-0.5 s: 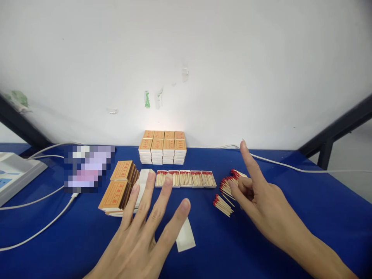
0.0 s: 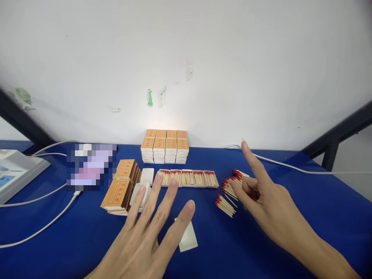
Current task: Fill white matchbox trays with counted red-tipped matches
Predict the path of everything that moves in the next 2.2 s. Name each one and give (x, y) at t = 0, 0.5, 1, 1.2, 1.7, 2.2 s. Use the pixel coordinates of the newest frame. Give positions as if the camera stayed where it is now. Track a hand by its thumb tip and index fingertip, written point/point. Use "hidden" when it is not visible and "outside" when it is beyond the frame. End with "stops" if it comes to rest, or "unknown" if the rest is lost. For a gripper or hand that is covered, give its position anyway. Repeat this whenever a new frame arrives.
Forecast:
left hand: (170, 239)/(190, 205) (187, 262)/(190, 204) (173, 253)/(194, 208) (178, 262)/(192, 205) (192, 260)/(191, 200) (191, 256)/(190, 200)
right hand: (233, 180)/(243, 145) (237, 177)/(246, 190) (240, 179)/(262, 200) (240, 176)/(257, 195) (241, 179)/(265, 197) (241, 179)/(267, 196)

